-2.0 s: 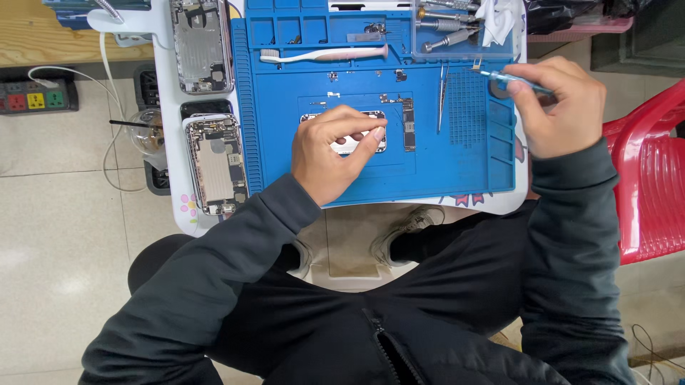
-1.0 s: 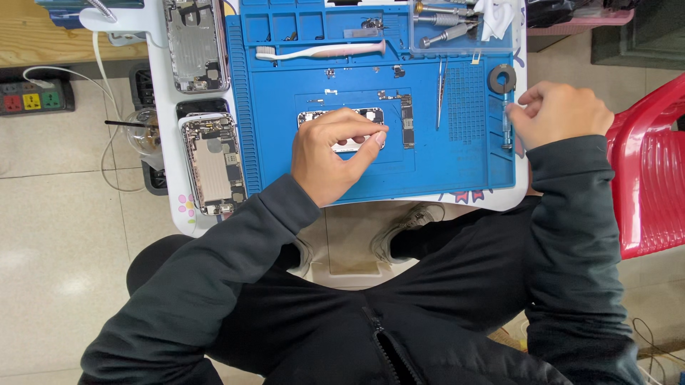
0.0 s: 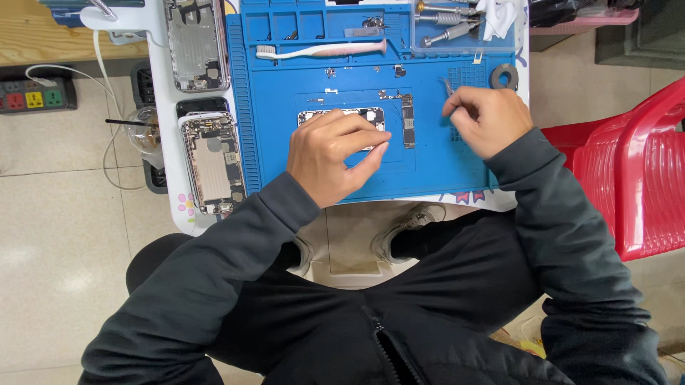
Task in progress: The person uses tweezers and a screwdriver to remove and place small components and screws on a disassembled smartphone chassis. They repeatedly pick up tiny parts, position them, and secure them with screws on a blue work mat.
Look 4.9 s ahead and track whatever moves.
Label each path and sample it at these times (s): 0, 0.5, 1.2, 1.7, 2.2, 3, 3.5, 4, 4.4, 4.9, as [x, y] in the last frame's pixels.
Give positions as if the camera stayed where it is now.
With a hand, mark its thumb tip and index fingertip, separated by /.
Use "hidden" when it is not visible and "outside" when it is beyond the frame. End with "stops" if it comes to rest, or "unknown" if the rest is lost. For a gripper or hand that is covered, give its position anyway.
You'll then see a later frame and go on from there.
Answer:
curved metal tweezers: [451, 94] [489, 99] [489, 89] [458, 151] [447, 155] [444, 156] [449, 150] [457, 164] [438, 172] [438, 169]
left hand: [381, 143]/[387, 143] [382, 143]/[388, 144] [383, 138]/[386, 138] [381, 143]/[385, 143] [384, 146]/[386, 145] [384, 148]/[386, 146] [383, 147]/[385, 137] [362, 156]/[362, 131] [358, 160]/[357, 139] [360, 164]/[358, 144]
right hand: [463, 110]/[451, 115] [473, 115]/[471, 87] [465, 88]/[463, 74] [426, 150]/[426, 150] [418, 155]/[416, 154] [416, 156]/[412, 157] [422, 149]/[419, 150] [442, 158]/[440, 152] [426, 166]/[425, 162] [427, 162]/[426, 160]

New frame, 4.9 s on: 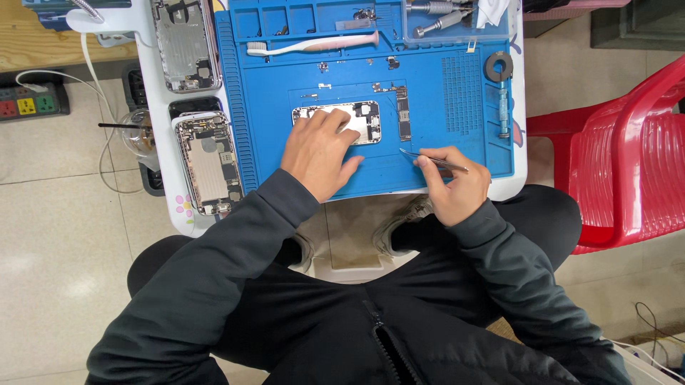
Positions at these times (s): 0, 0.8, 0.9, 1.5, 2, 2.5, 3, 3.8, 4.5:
curved metal tweezers: [435, 161] [432, 160] [432, 160] [432, 161] [454, 150] [470, 92] [446, 77] [423, 75] [423, 75]
right hand: [423, 155]/[422, 153] [423, 156]/[421, 152] [423, 157]/[421, 153] [423, 157]/[421, 153] [442, 145]/[442, 139] [459, 84]/[454, 77] [445, 78]/[443, 61] [473, 77]/[473, 68] [498, 105]/[515, 98]

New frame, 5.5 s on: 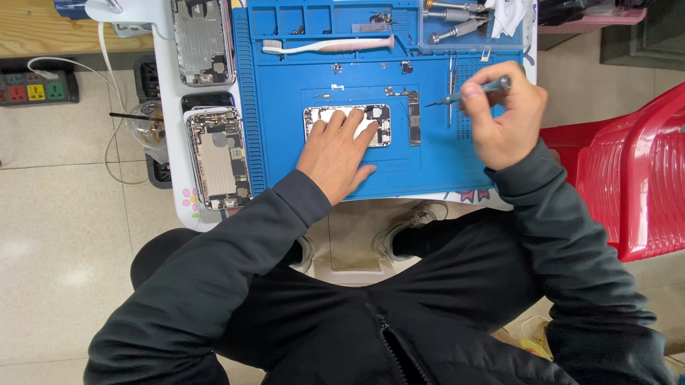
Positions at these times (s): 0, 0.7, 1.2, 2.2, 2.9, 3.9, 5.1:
blue precision screwdriver: [471, 93] [398, 108] [400, 109] hidden hidden hidden hidden
right hand: [469, 82]/[469, 87] [390, 99]/[397, 105] [387, 101]/[391, 97] [384, 104]/[381, 96] [389, 113]/[381, 101] [385, 110]/[382, 103] [376, 109]/[382, 104]

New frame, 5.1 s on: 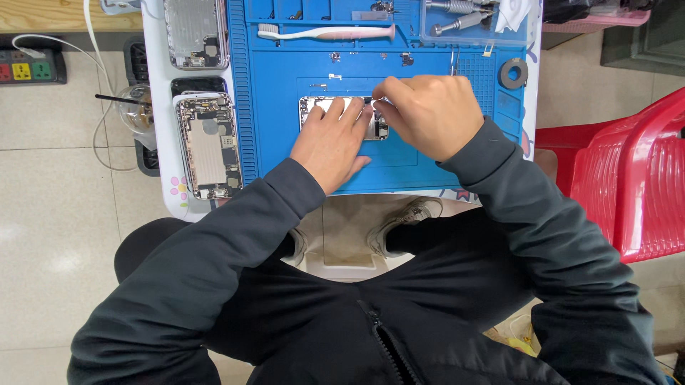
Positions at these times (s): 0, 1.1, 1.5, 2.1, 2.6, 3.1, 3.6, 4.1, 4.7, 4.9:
right hand: [377, 101]/[383, 95] [399, 110]/[383, 108] [394, 107]/[384, 103] [380, 103]/[389, 97] [388, 113]/[388, 108] [386, 102]/[390, 100] [387, 99]/[385, 96] stops

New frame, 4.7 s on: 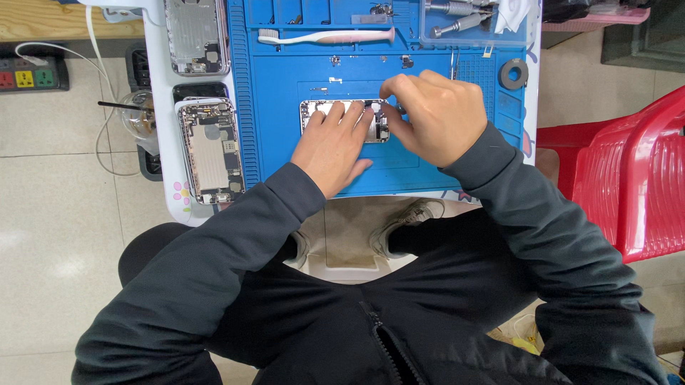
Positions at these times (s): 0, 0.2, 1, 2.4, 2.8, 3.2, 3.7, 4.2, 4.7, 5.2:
blue precision screwdriver: [400, 109] [400, 110] [402, 110] [442, 105] [489, 70] [548, 69] [517, 123] [514, 122] hidden hidden
curved metal tweezers: [453, 65] [453, 65] [453, 65] [453, 65] [453, 65] [453, 65] [453, 65] [453, 65] [453, 65] [460, 86]
left hand: [368, 161]/[370, 113] [367, 161]/[369, 114] [371, 161]/[368, 107] [391, 127]/[392, 128] [390, 127]/[391, 131] stops
right hand: [386, 103]/[386, 94] [385, 106]/[385, 97] [385, 100]/[389, 94] [440, 84]/[447, 86] [484, 69]/[486, 51] [542, 78]/[552, 73] [518, 104]/[526, 113] [511, 104]/[523, 117] [488, 80]/[486, 67] [461, 86]/[453, 81]

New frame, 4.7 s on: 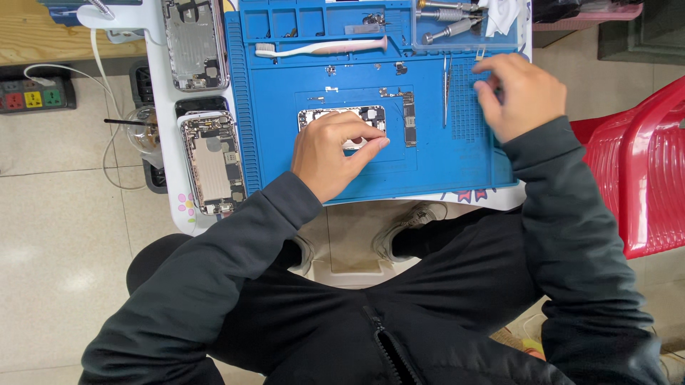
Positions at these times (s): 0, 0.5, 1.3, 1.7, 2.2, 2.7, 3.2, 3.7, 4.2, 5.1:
curved metal tweezers: [445, 92] [447, 92] [485, 74] [484, 71] [457, 131] [443, 149] [438, 155] [437, 158] [441, 154] [444, 134]
left hand: [384, 138]/[382, 141] [384, 137]/[382, 139] [384, 137]/[382, 139] [385, 137]/[383, 139] [381, 139]/[383, 140] [383, 141]/[384, 138] [383, 139]/[385, 139] [384, 139]/[387, 139] [383, 137]/[387, 138] [388, 135]/[396, 137]
right hand: [480, 82]/[477, 70] [454, 89]/[446, 85] [464, 80]/[464, 69] [468, 78]/[468, 69] [424, 128]/[420, 126] [414, 145]/[409, 149] [418, 144]/[409, 152] [423, 143]/[407, 152] [420, 144]/[407, 150] [412, 135]/[413, 135]

